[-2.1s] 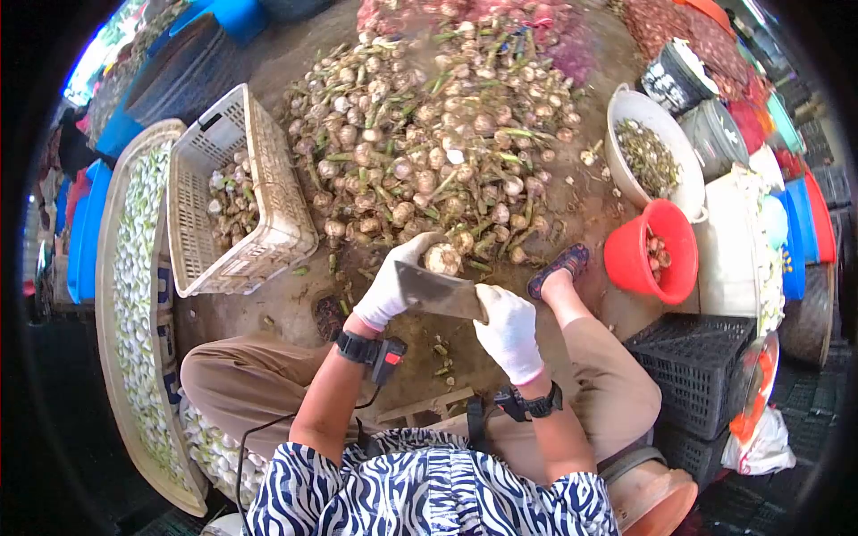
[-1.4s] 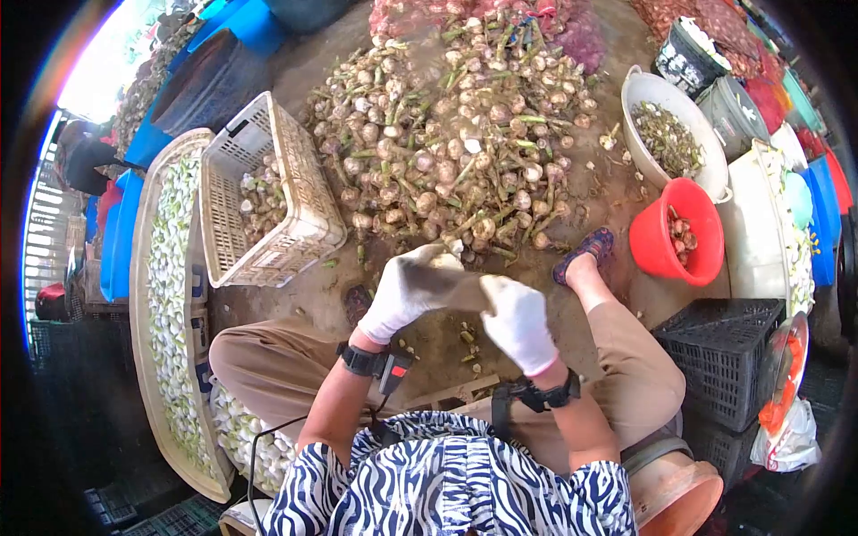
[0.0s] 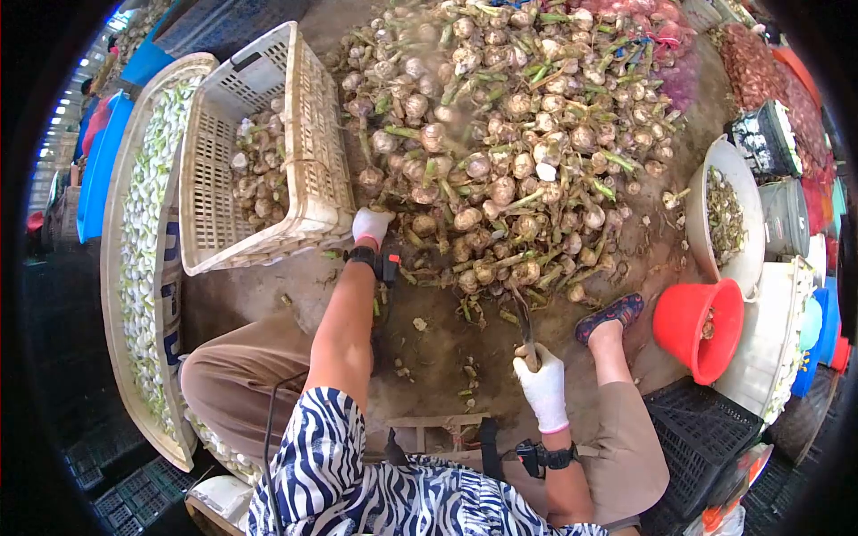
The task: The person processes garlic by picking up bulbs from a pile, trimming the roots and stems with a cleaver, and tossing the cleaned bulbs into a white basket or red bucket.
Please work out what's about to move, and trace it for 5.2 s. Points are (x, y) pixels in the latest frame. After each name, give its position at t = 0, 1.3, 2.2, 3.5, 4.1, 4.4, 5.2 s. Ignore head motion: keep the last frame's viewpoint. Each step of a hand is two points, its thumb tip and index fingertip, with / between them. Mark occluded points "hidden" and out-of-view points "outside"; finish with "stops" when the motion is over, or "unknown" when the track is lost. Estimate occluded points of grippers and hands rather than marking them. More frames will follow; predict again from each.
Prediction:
steel cleaver: (524, 322) (544, 331) (557, 327) (479, 441) (534, 357) (537, 351) (628, 338)
garlic bulb: (379, 208) (488, 467) (212, 184) hidden hidden hidden hidden
garlic bulb: hidden hidden hidden (515, 386) (467, 397) (475, 385) (241, 191)
left hand: (395, 217)/(375, 216) (489, 475)/(500, 420) (412, 273)/(403, 247) (522, 423)/(529, 378) (481, 446)/(479, 398) (493, 426)/(490, 376) (496, 277)/(489, 252)
right hand: (518, 359)/(519, 355) (564, 367)/(569, 362) (546, 364)/(547, 361) (535, 448)/(541, 447) (556, 396)/(563, 392) (559, 382)/(563, 380) (586, 371)/(586, 366)

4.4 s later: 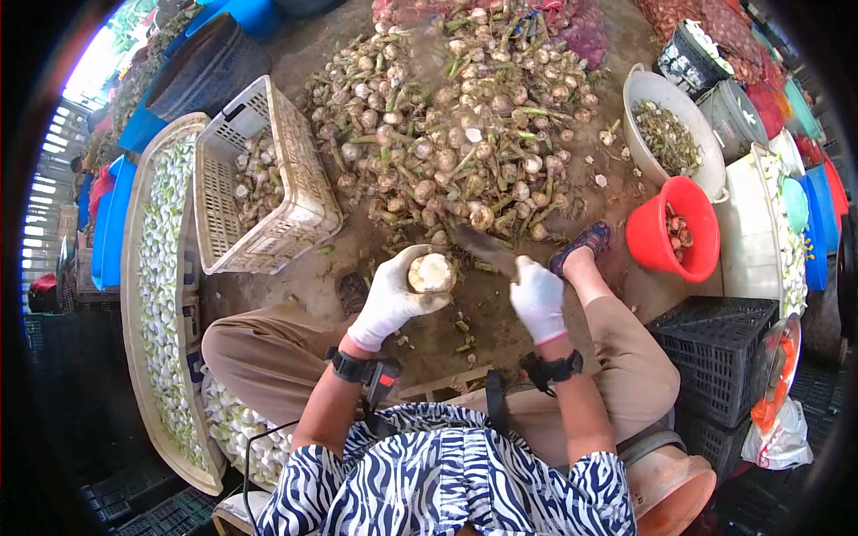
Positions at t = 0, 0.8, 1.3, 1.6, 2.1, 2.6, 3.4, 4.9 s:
steel cleaver: (485, 249) (561, 217) (562, 219) (573, 223) (436, 298) (473, 259) (473, 249) (439, 294)
garlic bulb: (430, 273) (251, 172) hidden hidden hidden hidden hidden hidden
garlic bulb: (481, 216) (481, 216) (505, 213) (502, 246) (459, 262) (426, 290) (424, 261) hidden
left hand: (446, 293)/(434, 251) (439, 204)/(433, 193) (501, 251)/(514, 215) (513, 273)/(494, 216) (471, 278)/(465, 235) (443, 311)/(434, 264) (410, 259)/(427, 247) (469, 277)/(461, 241)
right hand: (516, 274)/(518, 271) (534, 255)/(534, 252) (527, 248)/(532, 240) (524, 249)/(522, 237) (491, 307)/(492, 297) (510, 287)/(509, 278) (483, 281)/(484, 275) (485, 306)/(485, 287)

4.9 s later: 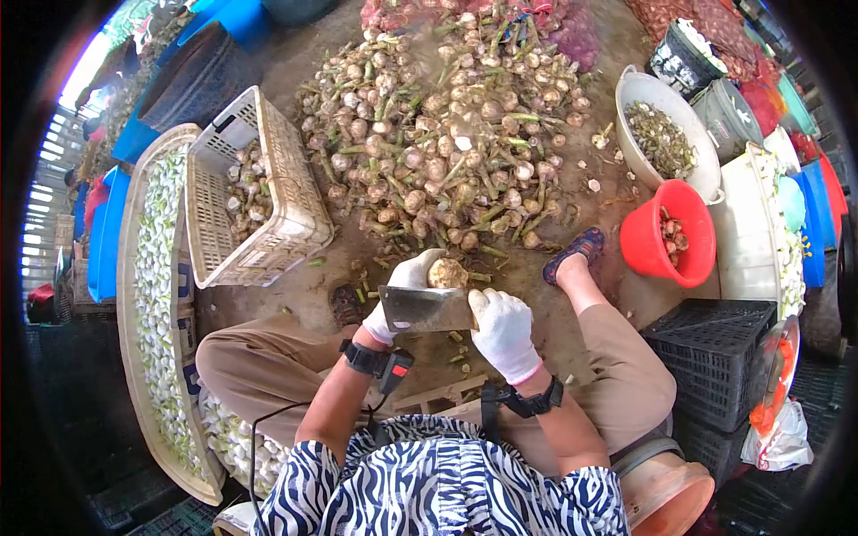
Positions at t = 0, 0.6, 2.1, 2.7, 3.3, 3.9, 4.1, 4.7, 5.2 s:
steel cleaver: (428, 310) (482, 266) (497, 138) (494, 211) (501, 129) (495, 169) (546, 194) (419, 310) (419, 292)
garlic bulb: (448, 275) (410, 311) hidden hidden hidden hidden hidden hidden hidden
bunch of garlic bulbs with stalks: hidden hidden (470, 172) (469, 229) (467, 256) (467, 256) (467, 256) hidden hidden
garlic bulb: hidden hidden hidden hidden hidden (410, 203) (438, 207) (427, 283) (406, 284)
left hand: (458, 292)/(449, 255) (429, 334)/(421, 286) (455, 164)/(435, 153) (450, 221)/(452, 211) (439, 183)/(442, 167) (408, 203)/(418, 188) (423, 206)/(447, 200) (435, 309)/(427, 270) (422, 306)/(414, 274)
right hand: (475, 320)/(474, 301) (502, 294)/(503, 285) (483, 172)/(491, 173) (483, 242)/(490, 244) (495, 153)/(506, 158) (469, 205)/(471, 201) (506, 233)/(507, 228) (472, 322)/(468, 307) (458, 311)/(460, 295)

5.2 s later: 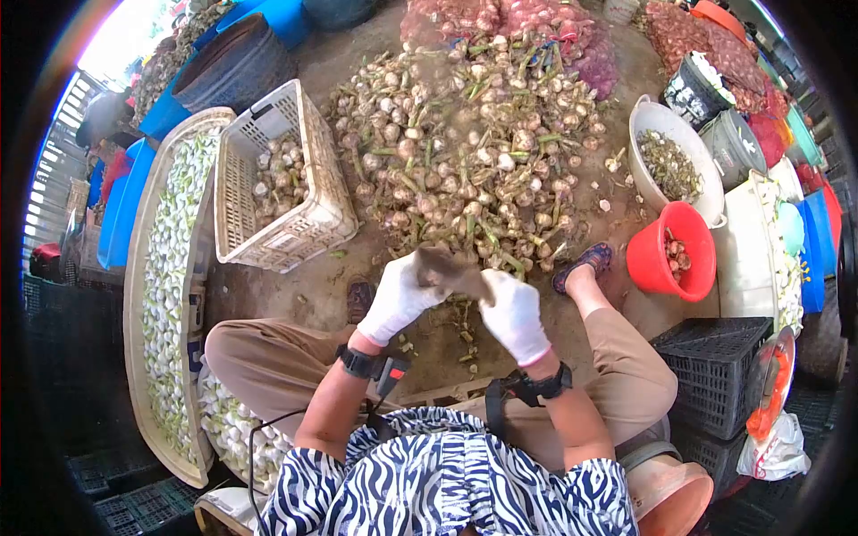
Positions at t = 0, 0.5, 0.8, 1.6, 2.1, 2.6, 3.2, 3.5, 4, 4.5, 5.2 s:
steel cleaver: (449, 275) (493, 246) (468, 275) (571, 244) (475, 285) (502, 264) (476, 268) (525, 242) (554, 246) (509, 254) (459, 303)
garlic bulb: (439, 264) (420, 264) (428, 257) hidden hidden hidden hidden hidden hidden hidden hidden
garlic bulb: hidden hidden hidden (454, 221) (489, 259) (454, 301) (436, 267) (272, 168) hidden hidden hidden
garlic bulb: hidden hidden hidden hidden hidden hidden hidden hidden (475, 217) (467, 231) (472, 274)
left hand: (453, 284)/(448, 255) (431, 268)/(427, 250) (424, 269)/(423, 252) (458, 233)/(450, 227) (497, 279)/(494, 239) (467, 327)/(462, 276) (425, 266)/(440, 256) (340, 186)/(354, 178) (485, 230)/(466, 217) (472, 242)/(469, 215) (483, 296)/(476, 259)
right hand: (482, 295)/(486, 280) (499, 285)/(501, 280) (479, 297)/(481, 294) (549, 280)/(553, 273) (511, 304)/(514, 291) (519, 291)/(522, 280) (497, 297)/(497, 292) (525, 280)/(525, 279) (537, 277)/(539, 272) (523, 281)/(526, 279) (496, 312)/(501, 298)

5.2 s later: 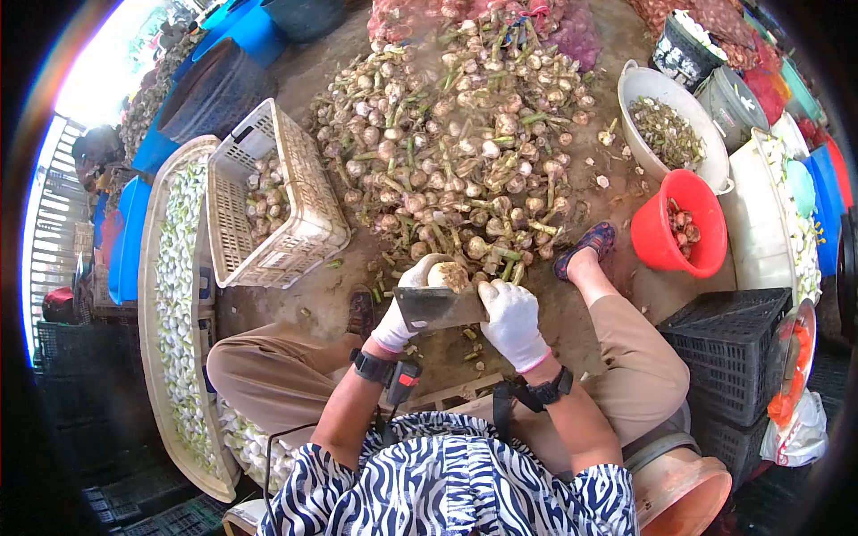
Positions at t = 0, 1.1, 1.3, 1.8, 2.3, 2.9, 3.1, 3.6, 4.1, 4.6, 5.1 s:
steel cleaver: (441, 307) (468, 280) (498, 248) (509, 242) (445, 289) (493, 238) (480, 250) (560, 225) (564, 232) (542, 228) (433, 314)
garlic bulb: (448, 277) (357, 220) (241, 197) hidden hidden hidden hidden hidden hidden hidden hidden
garlic bulb: hidden hidden hidden (425, 200) (463, 259) (427, 266) (432, 271) (248, 189) hidden hidden hidden
garlic bulb: hidden hidden hidden hidden hidden hidden hidden hidden hidden (484, 274) (452, 279)
left hand: (461, 300)/(452, 261) (324, 220)/(353, 199) (314, 196)/(322, 185) (418, 209)/(418, 190) (468, 275)/(465, 240) (443, 294)/(432, 246) (421, 263)/(433, 243) (435, 228)/(439, 217) (434, 275)/(436, 266) (491, 301)/(477, 250) (461, 300)/(451, 256)
right hand: (482, 312)/(484, 298) (484, 314)/(486, 311) (492, 288)/(492, 286) (500, 277)/(501, 274) (490, 302)/(491, 289) (511, 268)/(512, 260) (490, 287)/(490, 283) (531, 262)/(531, 257) (539, 269)/(539, 263) (499, 265)/(499, 258) (481, 325)/(481, 309)

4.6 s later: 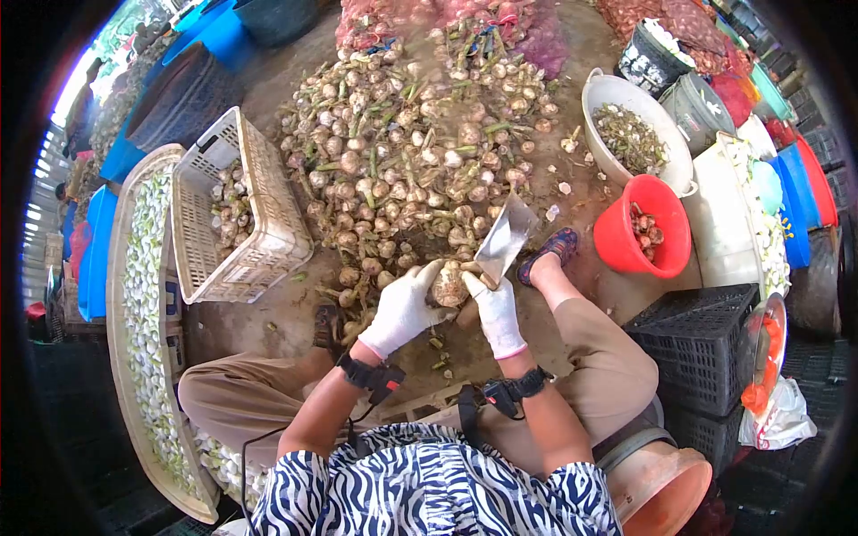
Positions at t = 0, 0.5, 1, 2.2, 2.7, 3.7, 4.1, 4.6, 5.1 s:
steel cleaver: (505, 239) (400, 328) (403, 324) (498, 231) (463, 274) (451, 261) (411, 316) (440, 269) (464, 241)
garlic bulb: (449, 285) (418, 292) (394, 302) (203, 228) hidden hidden hidden hidden hidden
garlic bulb: hidden (411, 358) (411, 358) (411, 358) (417, 297) (363, 320) (374, 295) (344, 290) (198, 221)
left hand: (456, 312)/(441, 261) (427, 312)/(415, 269) (407, 336)/(396, 292) (380, 310)/(378, 304) (433, 323)/(427, 301) (408, 337)/(394, 289) (408, 321)/(394, 284) (370, 283)/(379, 282) (304, 247)/(311, 239)
right hand: (463, 276)/(463, 269) (448, 336)/(447, 321) (450, 323)/(447, 303) (475, 280)/(476, 275) (468, 291)/(472, 288) (475, 292)/(477, 283) (448, 318)/(446, 301) (443, 304)/(445, 298) (450, 294)/(450, 291)

